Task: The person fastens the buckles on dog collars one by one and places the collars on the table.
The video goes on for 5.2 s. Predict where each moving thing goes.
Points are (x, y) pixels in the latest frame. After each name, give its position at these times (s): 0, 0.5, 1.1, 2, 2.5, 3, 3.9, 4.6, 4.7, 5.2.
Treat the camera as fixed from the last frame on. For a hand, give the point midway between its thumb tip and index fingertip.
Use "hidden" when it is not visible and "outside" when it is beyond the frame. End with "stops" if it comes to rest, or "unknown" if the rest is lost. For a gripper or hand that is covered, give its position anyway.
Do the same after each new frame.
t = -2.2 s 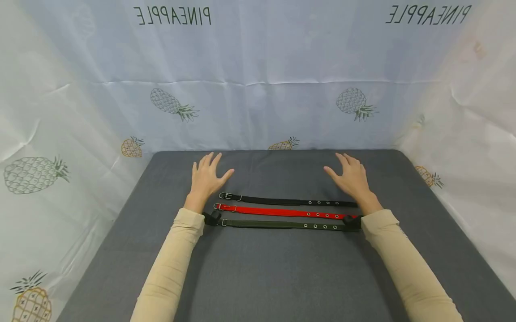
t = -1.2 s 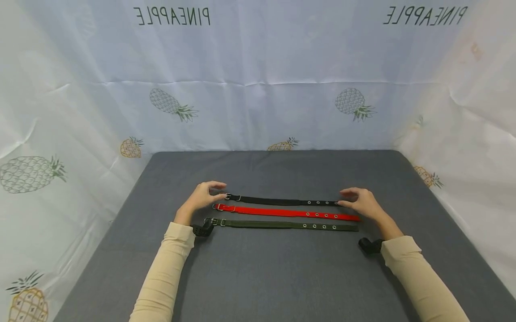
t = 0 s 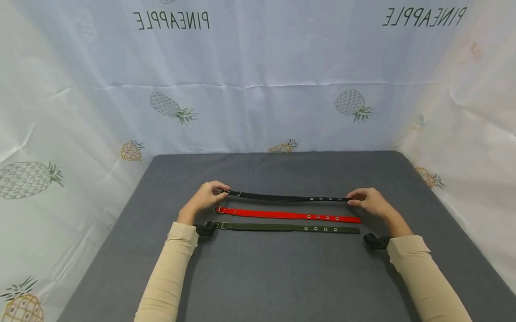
black dog collar: (287, 199) (286, 187) (286, 186) (284, 212) (284, 215) (285, 221) (283, 215) stops
left hand: (227, 194) (222, 186) (225, 187) (245, 189) (260, 183) (265, 188) (270, 193) (274, 200) stops
right hand: (349, 203) (353, 191) (348, 183) (319, 183) (293, 186) (282, 189) (279, 193) (272, 193) (273, 192) (276, 191)

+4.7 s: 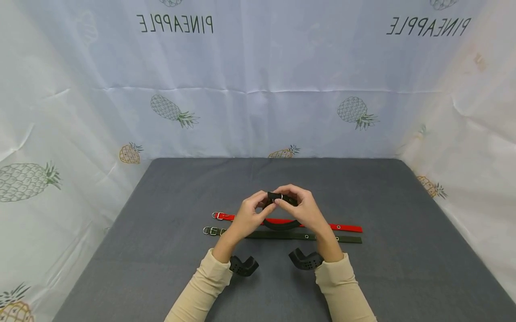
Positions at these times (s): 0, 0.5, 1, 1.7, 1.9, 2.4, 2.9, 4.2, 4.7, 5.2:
black dog collar: (282, 226) (282, 224) (280, 220) (276, 215) (276, 214) (276, 215) (277, 224) (274, 221) stops
left hand: (277, 207) (276, 204) (272, 197) (272, 199) (272, 199) (272, 200) (271, 198) (272, 200) (267, 195) (255, 186)

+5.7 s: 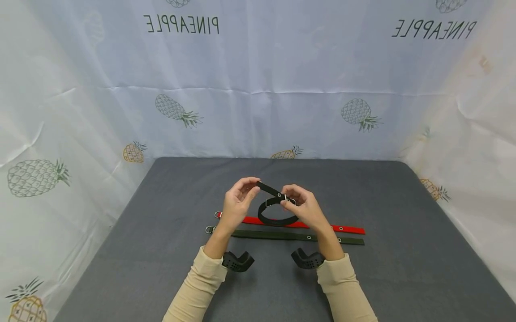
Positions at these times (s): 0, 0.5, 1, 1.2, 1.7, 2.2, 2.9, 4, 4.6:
left hand: (259, 186) (262, 189) (272, 199) (272, 200) (272, 201) (271, 201) (271, 202) stops

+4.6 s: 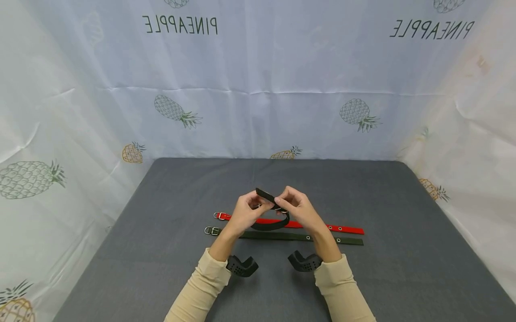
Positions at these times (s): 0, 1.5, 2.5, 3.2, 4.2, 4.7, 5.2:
right hand: (276, 204) (286, 195) (285, 198) (286, 200) (284, 201) stops

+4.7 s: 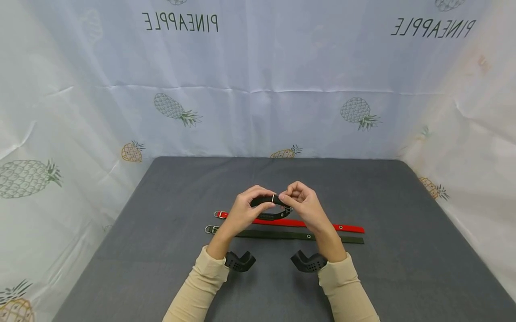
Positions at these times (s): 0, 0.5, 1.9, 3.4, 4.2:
black dog collar: (268, 216) (270, 220) (270, 222) (305, 190) (314, 181)
left hand: (276, 204) (273, 201) (266, 192) (259, 197) (255, 196)
right hand: (284, 198) (282, 201) (287, 201) (319, 189) (326, 186)

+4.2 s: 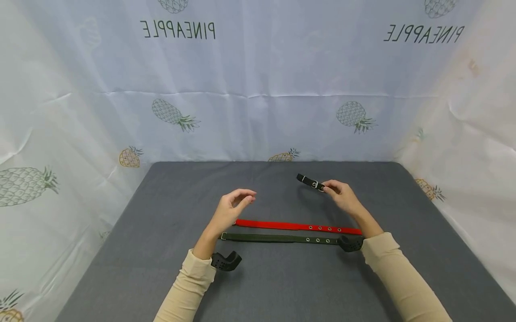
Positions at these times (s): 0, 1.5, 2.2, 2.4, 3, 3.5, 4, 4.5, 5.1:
red dog collar: (289, 226) (289, 226) (289, 226) (289, 226) (289, 226) (289, 226) (289, 226) (289, 224) (288, 214)
left hand: (253, 199) (253, 199) (251, 198) (248, 198) (236, 204) (226, 215) (226, 223) (224, 220) (222, 211)
right hand: (324, 188) (319, 202) (317, 205) (319, 204) (335, 214) (350, 226) (349, 233) (350, 229) (352, 218)

